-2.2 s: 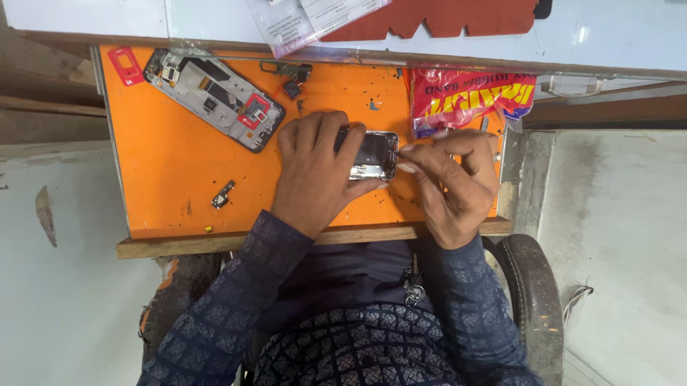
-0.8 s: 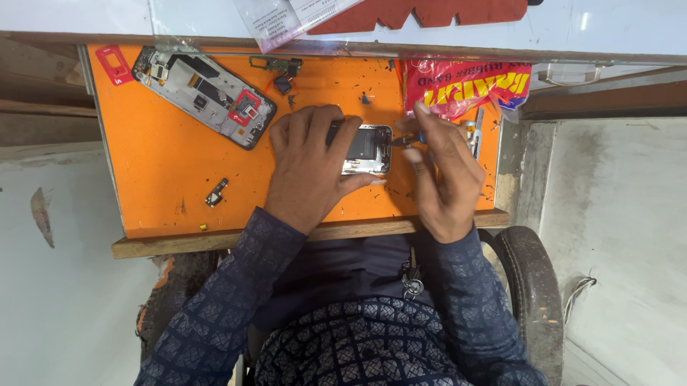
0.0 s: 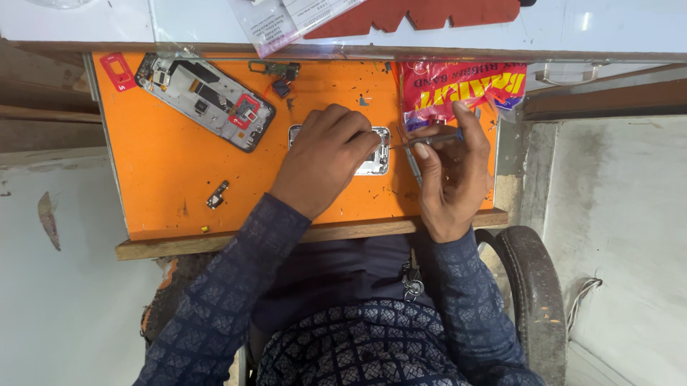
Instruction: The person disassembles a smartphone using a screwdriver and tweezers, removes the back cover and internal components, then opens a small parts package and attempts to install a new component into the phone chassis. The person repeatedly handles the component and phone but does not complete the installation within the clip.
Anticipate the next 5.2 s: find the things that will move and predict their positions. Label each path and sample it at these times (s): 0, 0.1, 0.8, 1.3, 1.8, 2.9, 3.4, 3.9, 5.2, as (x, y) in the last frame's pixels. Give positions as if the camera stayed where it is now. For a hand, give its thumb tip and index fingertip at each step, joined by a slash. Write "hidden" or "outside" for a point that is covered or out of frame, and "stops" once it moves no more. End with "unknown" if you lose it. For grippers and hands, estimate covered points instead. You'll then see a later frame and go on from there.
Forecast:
open silver phone chassis with black battery: (343, 150) (346, 150) (366, 164) (366, 163) (365, 163) (361, 160) stops
right hand: (421, 145)/(460, 110) (421, 147)/(458, 113) (422, 145)/(461, 102) (421, 129)/(457, 91) (418, 131)/(454, 94) (418, 127)/(454, 95) (415, 129)/(448, 99) (417, 132)/(450, 109) (417, 143)/(446, 117)

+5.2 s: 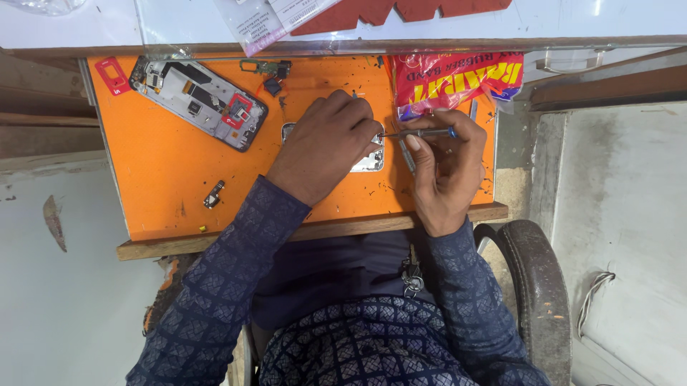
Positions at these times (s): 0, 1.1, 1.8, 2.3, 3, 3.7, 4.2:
precision screwdriver with blue cap: (423, 133) (412, 156) (387, 157) (391, 155) (396, 151) (397, 154) (419, 149)
right hand: (415, 140)/(442, 113) (408, 159)/(426, 138) (388, 157)/(387, 133) (415, 166)/(388, 131) (415, 169)/(399, 131) (396, 161)/(403, 129) (419, 153)/(447, 119)

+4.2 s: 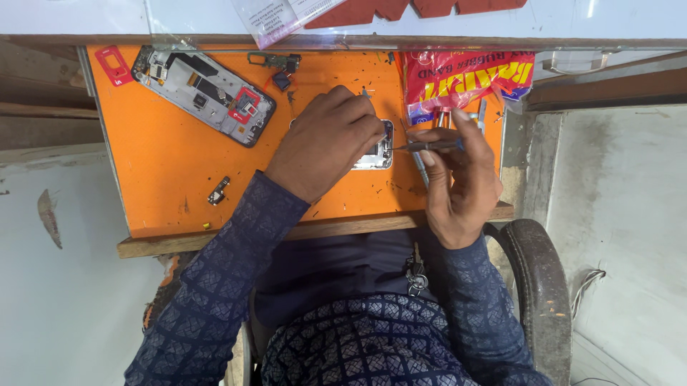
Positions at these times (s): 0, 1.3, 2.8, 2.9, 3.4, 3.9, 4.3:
precision screwdriver with blue cap: (428, 146) (424, 141) (434, 137) (437, 137) (454, 134) stops
right hand: (428, 150)/(459, 116) (423, 146)/(444, 109) (431, 143)/(461, 114) (432, 142)/(466, 114) (450, 136)/(489, 109) (452, 137)/(494, 110) (453, 139)/(493, 113)

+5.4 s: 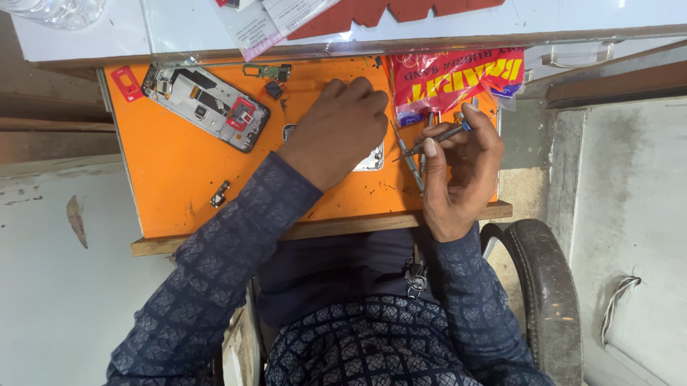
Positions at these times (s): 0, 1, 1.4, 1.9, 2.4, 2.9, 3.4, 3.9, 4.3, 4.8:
precision screwdriver with blue cap: (435, 140) (414, 136) (416, 135) (416, 137) (436, 140) (446, 159) (413, 175) (417, 176) (399, 183) (399, 183)
open silver phone chassis with black battery: (367, 160) (367, 160) (367, 160) (367, 160) (367, 160) (336, 148) (334, 145) (330, 158) stops
clear ASK spare parts packet with red label: (274, 16) (274, 16) (274, 16) (274, 16) (274, 16) (274, 16) (274, 16) (274, 16) outside (360, 52)
left hand: (364, 136)/(365, 131) (213, 147)/(207, 137) (221, 152)/(218, 140) (221, 146)/(216, 134) (211, 135)/(205, 123) (327, 178)/(319, 121) (327, 181)/(314, 122) (287, 107)/(257, 54) (256, 79)/(266, 53) (291, 63)/(298, 61)
right hand: (430, 141)/(467, 113) (418, 137)/(458, 112) (419, 135)/(457, 111) (420, 135)/(458, 111) (439, 137)/(480, 116) (444, 162)/(469, 154) (409, 180)/(419, 160) (403, 162)/(407, 152) (479, 40)/(492, 25) (409, 86)/outside

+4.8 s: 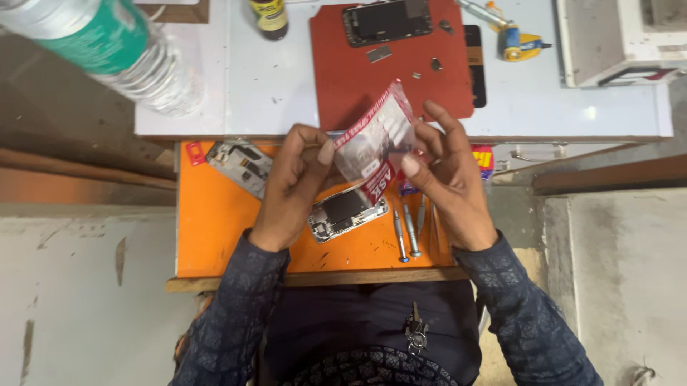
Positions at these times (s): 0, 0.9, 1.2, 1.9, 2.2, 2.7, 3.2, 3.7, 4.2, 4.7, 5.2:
clear ASK spare parts packet with red label: (374, 143) (393, 146) (385, 146) (378, 186) (377, 185) (386, 207) (371, 201) (370, 201) (359, 201) (364, 197) (365, 135)
left hand: (329, 148)/(333, 146) (355, 166)/(365, 144) (354, 168)/(347, 125) (364, 181)/(367, 164) (361, 179)/(366, 166) (372, 188)/(379, 162) (367, 181)/(371, 177) (362, 177)/(363, 179) (328, 154)/(329, 164) (322, 156)/(329, 158) (334, 161)/(334, 147)
right hand: (406, 166)/(427, 107) (424, 154)/(427, 137) (431, 148)/(425, 138) (396, 176)/(399, 165) (399, 183)/(398, 170) (398, 186)/(395, 174) (398, 192)/(390, 185) (396, 198)/(388, 193) (407, 219)/(386, 208) (382, 213)/(365, 203) (380, 202)/(394, 208)

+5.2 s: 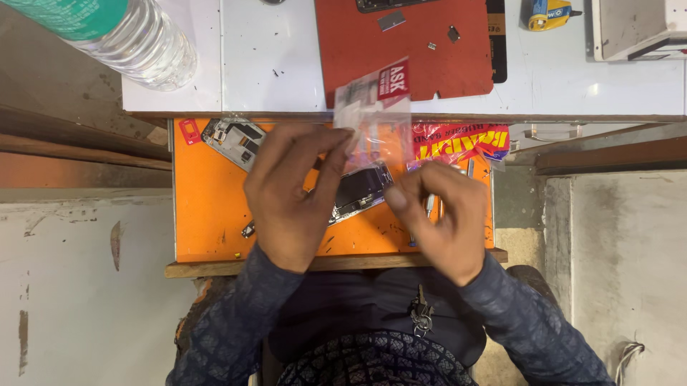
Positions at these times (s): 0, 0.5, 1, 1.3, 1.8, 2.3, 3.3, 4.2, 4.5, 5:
clear ASK spare parts packet with red label: (374, 116) (432, 142) (411, 142) (408, 146) (416, 130) (423, 132) (403, 146) (395, 152) (400, 168) (401, 157)
left hand: (343, 147)/(343, 131) (381, 170)/(381, 158) (346, 148)/(344, 146) (361, 161)/(362, 148) (372, 186)/(388, 161) (391, 180)/(393, 172) (367, 185)/(383, 161) (357, 161)/(335, 148) (367, 193)/(360, 159) (356, 177)/(366, 159)
right hand: (390, 191)/(405, 197) (396, 175)/(391, 168) (394, 187)/(392, 174) (383, 186)/(396, 148) (391, 184)/(429, 116) (411, 161)/(454, 120) (398, 168)/(428, 131) (399, 157)/(410, 145) (421, 143)/(429, 151) (433, 143)/(443, 151)

